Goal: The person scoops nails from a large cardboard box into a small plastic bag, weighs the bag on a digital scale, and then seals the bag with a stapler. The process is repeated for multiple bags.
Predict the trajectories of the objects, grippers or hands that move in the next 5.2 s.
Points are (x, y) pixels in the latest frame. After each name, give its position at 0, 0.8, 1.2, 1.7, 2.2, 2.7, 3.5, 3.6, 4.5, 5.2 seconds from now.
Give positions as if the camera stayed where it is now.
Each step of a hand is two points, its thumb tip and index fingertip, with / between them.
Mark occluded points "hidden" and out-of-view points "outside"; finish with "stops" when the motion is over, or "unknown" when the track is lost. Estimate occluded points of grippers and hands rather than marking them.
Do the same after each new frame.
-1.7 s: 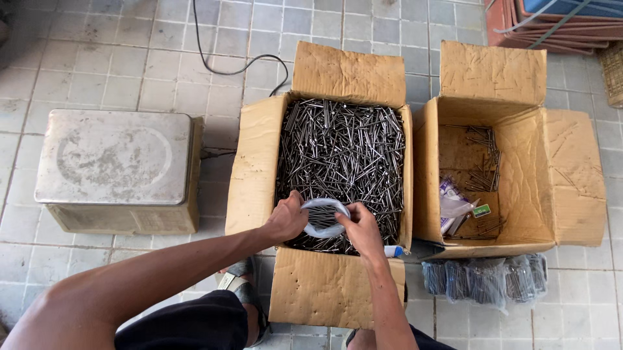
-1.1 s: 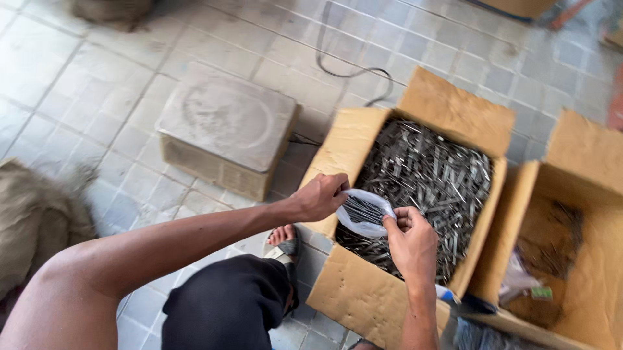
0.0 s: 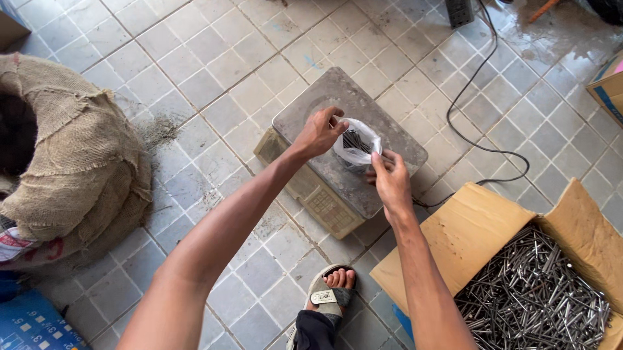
small clear plastic bag of nails: (356, 144) (353, 145) (356, 144) (377, 164) (528, 324) outside outside outside outside outside
left hand: (346, 124)/(343, 117) (316, 219)/(316, 212) (335, 135)/(332, 119) (356, 145)/(358, 144) (496, 280)/(488, 282) (480, 327)/(479, 323) (469, 324)/(469, 323) (472, 325)/(470, 319) (480, 337)/(478, 323) outside
right hand: (374, 153)/(381, 152) (365, 232)/(365, 227) (379, 153)/(383, 159) (395, 170)/(385, 172) (552, 341)/(539, 330) outside outside outside outside outside

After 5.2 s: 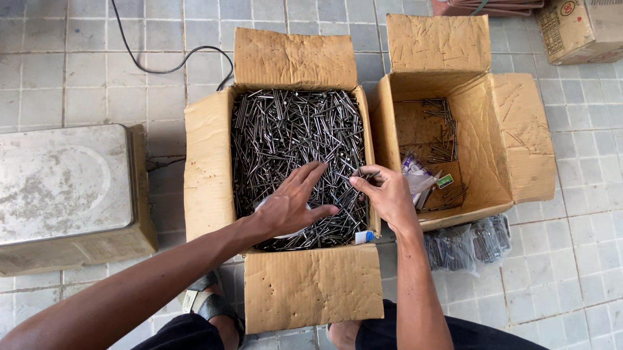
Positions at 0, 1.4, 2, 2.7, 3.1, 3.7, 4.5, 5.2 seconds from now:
handful of steel nails: (365, 178) (327, 180) (329, 173) (340, 175) (345, 179) (333, 186) (322, 180) (324, 178)
left hand: (340, 209)/(327, 164) (338, 162)/(326, 152) (328, 161)/(330, 165) (341, 182)/(345, 179) (348, 200)/(353, 187) (322, 174)/(325, 176) (312, 167)/(323, 191) (327, 160)/(334, 187)
right hand: (356, 180)/(356, 173) (332, 167)/(330, 168) (334, 165)/(331, 165) (346, 165)/(339, 160) (349, 164)/(347, 163) (339, 165)/(327, 168) (336, 158)/(317, 160) (325, 165)/(320, 160)

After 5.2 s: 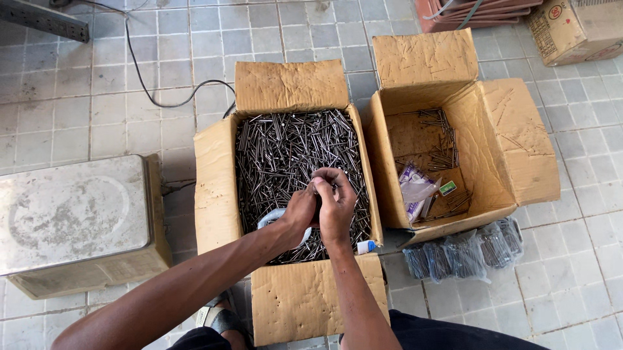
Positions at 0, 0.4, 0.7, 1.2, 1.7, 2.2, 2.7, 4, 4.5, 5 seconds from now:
handful of steel nails: (318, 192) (326, 182) (319, 191) (301, 189) (277, 188) (282, 194) (291, 190) (319, 205) (318, 213) (326, 215)
left hand: (322, 174)/(331, 199) (316, 174)/(320, 202) (311, 189)/(322, 210) (303, 196)/(312, 188) (276, 194)/(284, 190) (284, 201)/(289, 200) (292, 193)/(299, 193) (331, 174)/(318, 186) (317, 176)/(313, 187) (336, 196)/(329, 200)
right hand: (317, 179)/(312, 174) (351, 170)/(344, 160) (310, 184)/(315, 181) (347, 176)/(349, 184) (298, 192)/(318, 182) (303, 195)/(316, 180) (324, 185)/(330, 195) (327, 201)/(318, 201) (322, 199)/(305, 204) (328, 197)/(321, 197)

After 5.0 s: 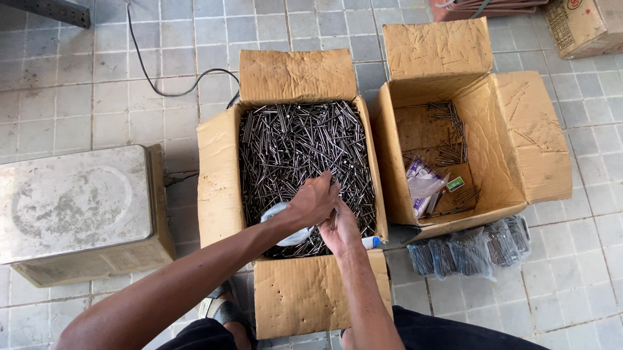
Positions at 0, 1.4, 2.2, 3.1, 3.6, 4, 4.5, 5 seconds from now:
handful of steel nails: (331, 210) (329, 192) (327, 195) (277, 213) (284, 219) (286, 220) hidden hidden
left hand: (342, 191)/(335, 194) (317, 163)/(320, 174) (316, 172)/(328, 187) (274, 215)/(273, 214) (274, 219)/(273, 216) (287, 234)/(275, 212) (277, 219)/(277, 209) (275, 218)/(275, 214)
right hand: (334, 191)/(326, 191) (347, 167)/(339, 195) (353, 161)/(338, 181) (272, 225)/(280, 220) (293, 233)/(285, 214) (297, 224)/(295, 218) (285, 227)/(286, 226) (282, 226)/(281, 221)

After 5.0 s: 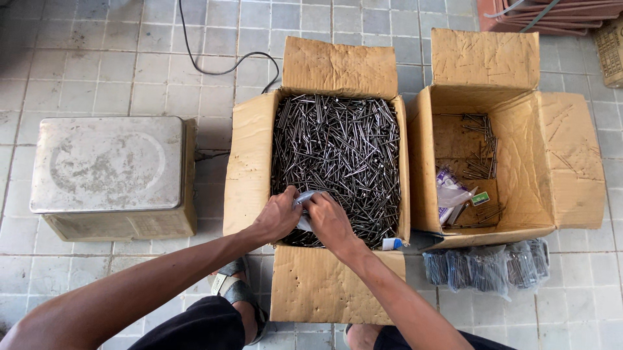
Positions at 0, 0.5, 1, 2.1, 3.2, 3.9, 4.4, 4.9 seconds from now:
small clear plastic bag of nails: (306, 211) (316, 211) (319, 211) (320, 217) stops
handful of steel nails: hidden hidden hidden hidden (383, 167) (344, 186) (336, 189) (335, 180)
left hand: (300, 206)/(300, 202) (300, 207)/(299, 199) (305, 209)/(303, 203) (308, 192)/(302, 179) (322, 169)/(326, 168) (339, 184)/(338, 190) (344, 182)/(346, 189) (347, 183)/(344, 162)
right hand: (305, 214)/(305, 210) (328, 214)/(338, 203) (323, 208)/(334, 209) (333, 164)/(344, 160) (378, 166)/(380, 162) (352, 184)/(348, 180) (333, 200)/(334, 196) (358, 183)/(356, 188)

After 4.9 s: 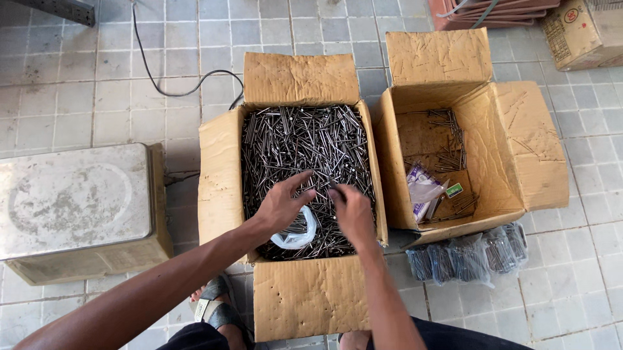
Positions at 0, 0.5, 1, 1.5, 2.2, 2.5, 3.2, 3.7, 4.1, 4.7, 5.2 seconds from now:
handful of steel nails: (304, 192) (296, 191) (292, 189) (315, 190) (316, 195) (316, 193) (311, 193) (329, 193) (316, 206) (288, 221) (287, 223)
left hand: (315, 194)/(312, 172) (300, 190)/(306, 177) (297, 188)/(303, 179) (322, 173)/(315, 180) (327, 183)/(317, 179) (334, 175)/(320, 154) (304, 165)/(316, 175) (330, 174)/(346, 189) (309, 199)/(312, 182) (276, 225)/(277, 212) (277, 226)/(274, 222)
right hand: (329, 192)/(328, 196) (317, 203)/(327, 187) (329, 198)/(335, 196) (348, 191)/(340, 193) (311, 198)/(301, 190) (307, 191)/(297, 189) (317, 180)/(316, 199) (311, 173)/(305, 191) (329, 177)/(320, 197) (297, 234)/(286, 225) (291, 238)/(288, 220)

